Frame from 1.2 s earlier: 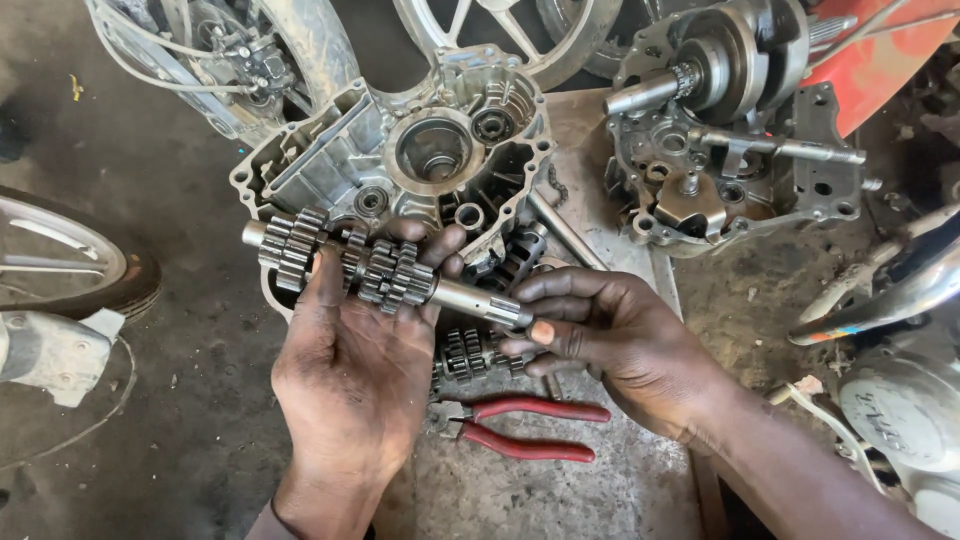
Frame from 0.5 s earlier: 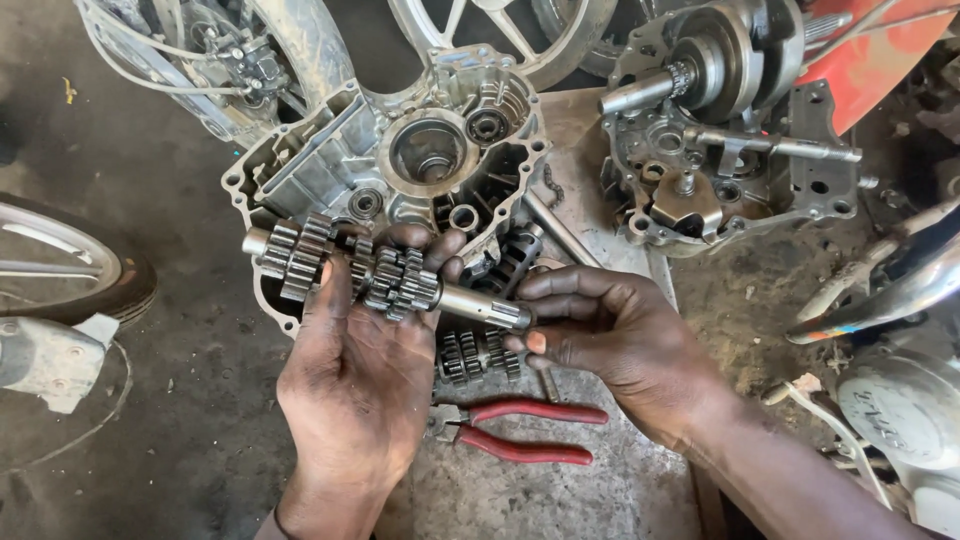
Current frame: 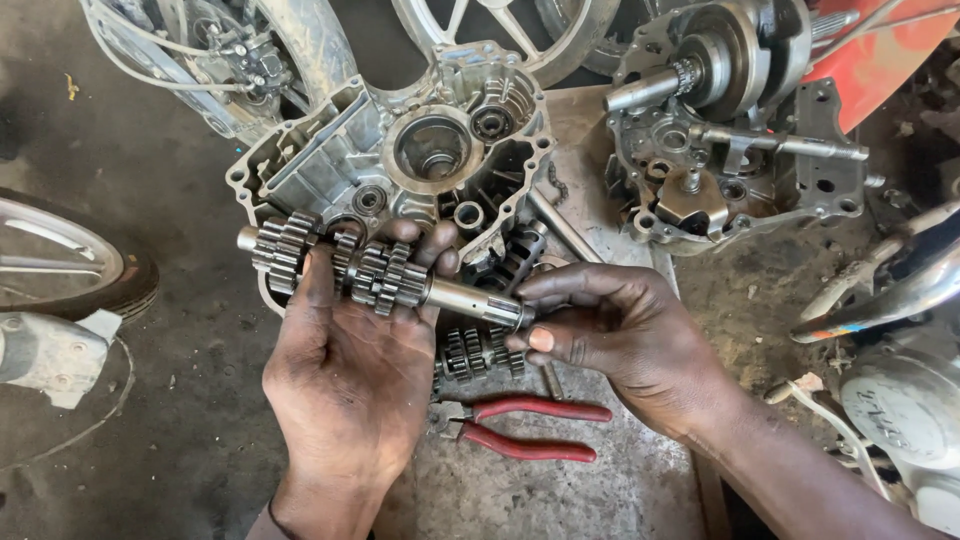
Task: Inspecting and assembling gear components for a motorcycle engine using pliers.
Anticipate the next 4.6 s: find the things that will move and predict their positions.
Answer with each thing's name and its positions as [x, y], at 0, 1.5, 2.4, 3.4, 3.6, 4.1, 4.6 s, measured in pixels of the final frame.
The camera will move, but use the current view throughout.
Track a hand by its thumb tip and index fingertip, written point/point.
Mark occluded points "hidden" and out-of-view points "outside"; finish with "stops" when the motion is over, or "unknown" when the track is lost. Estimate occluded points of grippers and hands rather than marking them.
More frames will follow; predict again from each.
steel transmission shaft with gears: [379, 276] [467, 297] [449, 293] [421, 279] [412, 279] [438, 298] [527, 337]
small metal washer: [523, 318] hidden hidden [563, 311] [563, 310] [599, 256] [572, 282]
left hand: [316, 263]/[362, 226] [429, 289]/[508, 248] [392, 280]/[456, 234] [352, 271]/[415, 231] [344, 270]/[404, 222] [447, 283]/[444, 244] [558, 368]/[489, 291]
right hand: [533, 347]/[526, 298] [510, 344]/[523, 309] [521, 338]/[529, 309] [554, 337]/[561, 308] [550, 329]/[560, 307] [599, 281]/[609, 244] [580, 321]/[568, 281]

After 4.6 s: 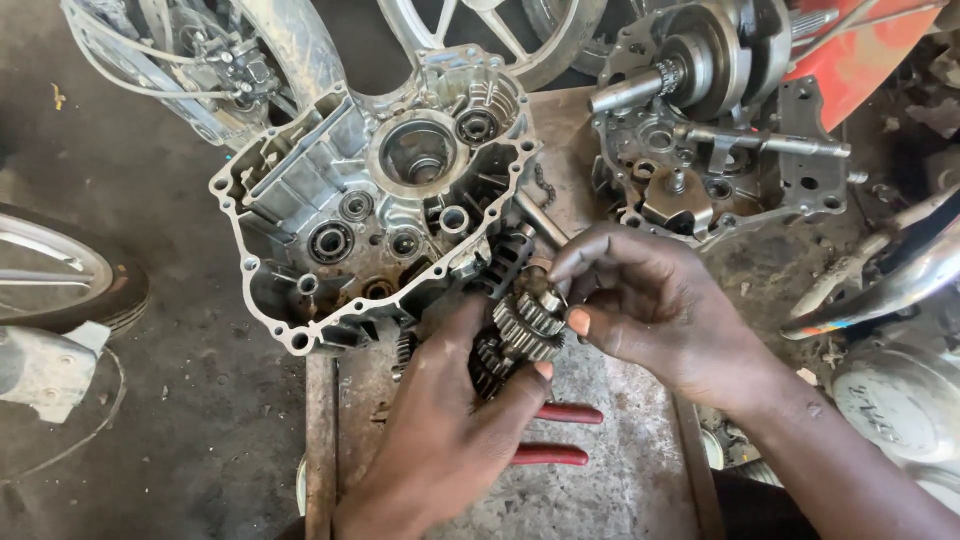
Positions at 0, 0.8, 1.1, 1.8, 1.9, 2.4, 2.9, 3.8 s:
steel transmission shaft with gears: [514, 341] [516, 346] [499, 395] [574, 395] [581, 396] [569, 379] [546, 329] [578, 365]
small metal washer: [557, 285] [566, 297] [601, 261] hidden hidden hidden hidden hidden
left hand: [545, 371]/[476, 295] [538, 379]/[537, 328] [522, 345]/[546, 357] [542, 445]/[608, 373] [554, 467]/[618, 342] [553, 364]/[598, 384] [506, 337]/[524, 328] [578, 422]/[587, 378]
right hand: [565, 324]/[553, 284] [580, 316]/[543, 278] [634, 268]/[587, 246] [561, 272]/[556, 300] [567, 266]/[551, 293] [578, 266]/[572, 285] [560, 275]/[559, 330] [598, 277]/[593, 309]

